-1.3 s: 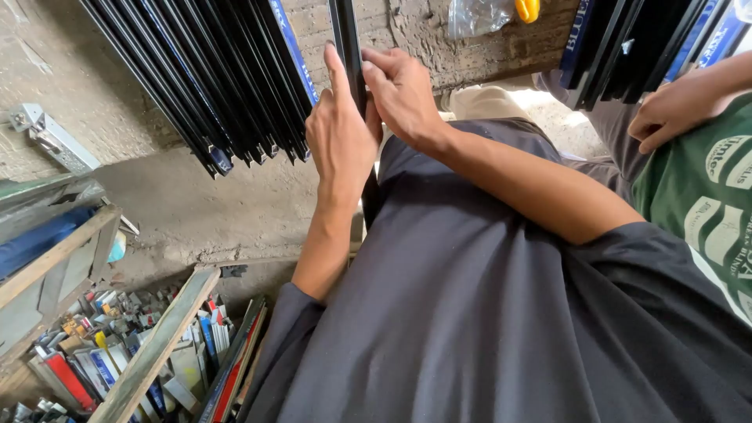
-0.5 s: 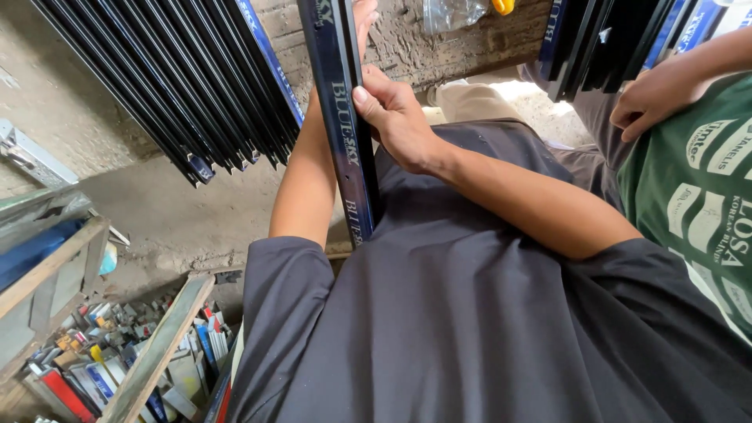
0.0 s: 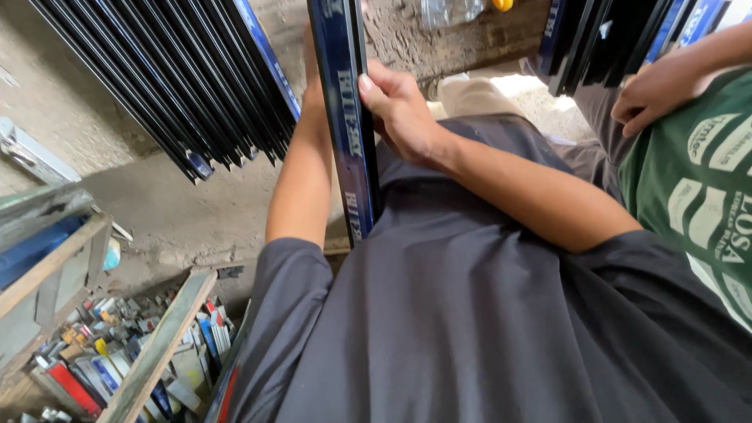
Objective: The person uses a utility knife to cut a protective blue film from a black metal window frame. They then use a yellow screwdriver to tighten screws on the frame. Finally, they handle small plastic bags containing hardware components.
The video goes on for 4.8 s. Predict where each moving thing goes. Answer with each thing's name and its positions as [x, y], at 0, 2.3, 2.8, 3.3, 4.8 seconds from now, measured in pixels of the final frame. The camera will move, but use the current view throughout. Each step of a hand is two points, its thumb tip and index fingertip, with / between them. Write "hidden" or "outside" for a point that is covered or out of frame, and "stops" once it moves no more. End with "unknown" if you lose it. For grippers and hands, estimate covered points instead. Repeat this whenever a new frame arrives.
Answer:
black metal window frame profile with blue film: [345, 112] hidden [313, 86] [320, 80] [310, 63]
right hand: [356, 77]/[345, 88] [395, 51]/[380, 36] [400, 51]/[382, 37] [401, 51]/[384, 37] unknown

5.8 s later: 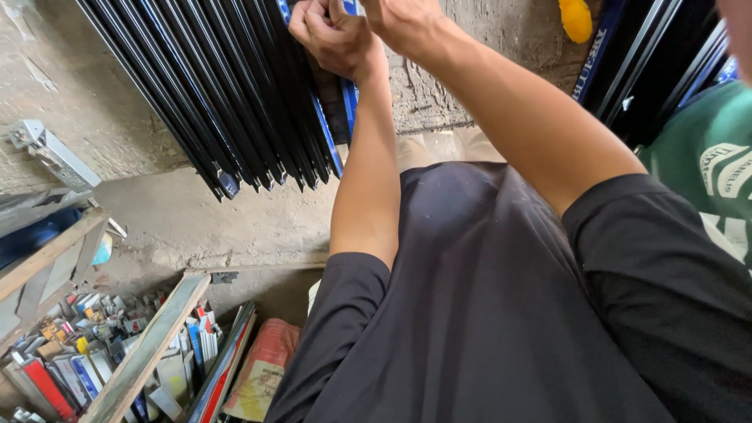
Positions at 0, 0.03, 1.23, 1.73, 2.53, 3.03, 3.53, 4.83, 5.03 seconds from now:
black metal window frame profile with blue film: [349, 90] [350, 91] outside [337, 92] stops
green-handled utility knife: hidden hidden outside outside [357, 12] [407, 162] [401, 139] [420, 86] [408, 188]
strip of blue protective film: hidden hidden [324, 16] [342, 77] [354, 187] [343, 185] [358, 197] [372, 222] [382, 214]
left hand: outside/[333, 2] outside/[334, 2] [313, 7]/[325, 7] [325, 67]/[335, 78] [366, 209]/[361, 219] [348, 195]/[363, 204] [376, 211]/[382, 225] [380, 230]/[366, 252] [395, 222]/[387, 215]

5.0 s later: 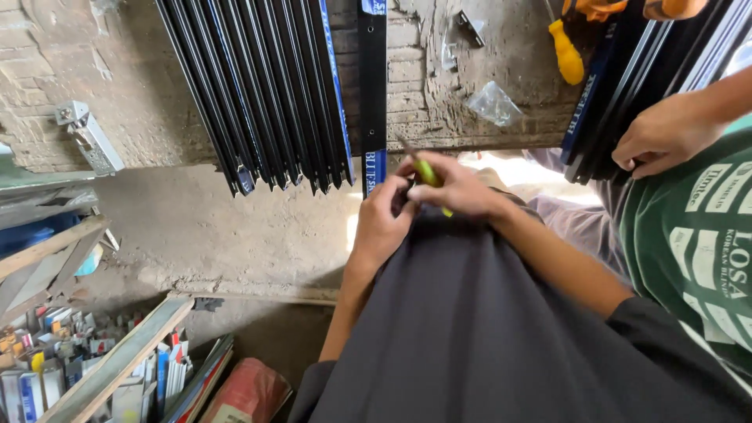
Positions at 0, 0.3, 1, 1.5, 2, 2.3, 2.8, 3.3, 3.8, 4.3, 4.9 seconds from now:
black metal window frame profile with blue film: [372, 100] [372, 100] [372, 100] [372, 100] [372, 100] [375, 99] [375, 93] [381, 102] [381, 106] [393, 126] [404, 127]
green-handled utility knife: [427, 174] [477, 166] [485, 155] [498, 147] [521, 52] [532, 6] [545, 32] stops
strip of blue protective film: [403, 192] [432, 185] [452, 155] [455, 151] hidden hidden hidden hidden hidden hidden hidden
left hand: [414, 198]/[407, 193] [425, 172]/[398, 154] [450, 155]/[443, 140] [451, 133]/[454, 139] [409, 172]/[400, 150] [393, 167]/[371, 136] [390, 141]/[370, 101] [392, 155]/[370, 119] [382, 154]/[388, 138] [436, 87]/[434, 79] [356, 58]/[356, 46]
right hand: [408, 190]/[404, 162] [440, 186]/[443, 180] [452, 155]/[454, 134] [450, 153]/[456, 138] unknown

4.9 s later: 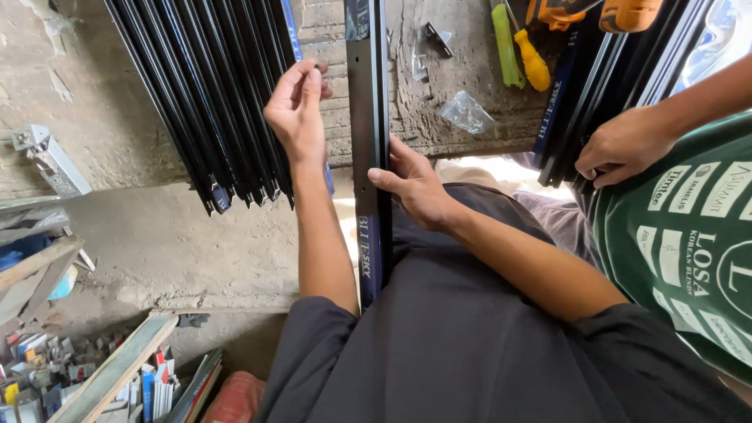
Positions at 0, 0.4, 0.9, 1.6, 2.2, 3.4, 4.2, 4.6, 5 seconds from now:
black metal window frame profile with blue film: [370, 141] [364, 148] [365, 148] [351, 152] [349, 159] [345, 161] [337, 169] [318, 174] [312, 176]
yellow screwdriver: [523, 41] [523, 41] [523, 41] [523, 41] [523, 41] [523, 41] [522, 46] [542, 87] [449, 133]
left hand: [317, 74]/[317, 62] [347, 52]/[351, 58] [348, 49]/[350, 54] [366, 130]/[347, 89] [366, 154]/[347, 107] [366, 149]/[346, 104] [361, 162]/[343, 112] [345, 165]/[326, 111] [332, 165]/[316, 115]
right hand: [370, 172]/[362, 136] [364, 170]/[356, 132] [363, 167]/[355, 130] [370, 169]/[362, 142] [431, 70]/[428, 75] [359, 94]/[355, 90] [546, 88]/[540, 58] [582, 110]/[577, 89] [514, 122]/[494, 115]

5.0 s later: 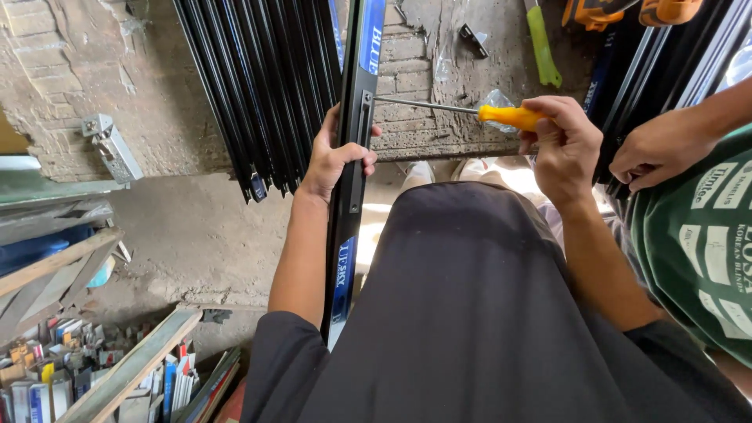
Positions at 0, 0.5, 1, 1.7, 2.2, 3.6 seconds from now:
black metal window frame profile with blue film: [354, 153] [359, 157] [363, 158] [366, 155] [370, 156] [381, 157]
yellow screwdriver: [484, 113] [477, 114] [482, 116] [487, 106] [489, 115] [502, 111]
left hand: [369, 152]/[356, 104] [373, 152]/[364, 107] [377, 152]/[365, 108] [383, 154]/[366, 102] [386, 152]/[370, 103] [400, 158]/[381, 107]
right hand: [546, 111]/[526, 105] [536, 114]/[517, 106] [539, 115]/[520, 111] [539, 105]/[527, 97] [537, 115]/[520, 109] [558, 94]/[538, 107]

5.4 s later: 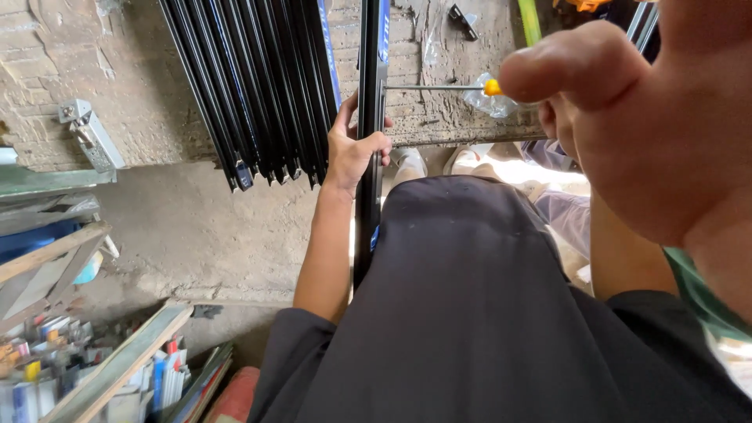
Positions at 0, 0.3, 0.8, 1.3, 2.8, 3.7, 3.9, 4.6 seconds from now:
black metal window frame profile with blue film: [370, 141] [368, 137] [371, 137] [370, 139] [332, 148] [340, 149] [343, 149] [356, 145]
yellow screwdriver: [489, 87] [489, 81] [492, 80] [489, 81] [450, 122] [459, 152] [465, 143] [474, 146]
left hand: [383, 141]/[362, 88] [385, 138]/[365, 84] [386, 137]/[369, 82] [387, 138]/[368, 85] [348, 147]/[334, 113] [359, 147]/[343, 117] [363, 147]/[347, 118] [374, 141]/[360, 114]
right hand: [554, 28]/outside [541, 85]/[531, 71] [550, 60]/[530, 72] [536, 84]/[531, 71] [468, 133]/[454, 119] [467, 163]/[459, 150] [473, 153]/[465, 148] [484, 146]/[484, 145]

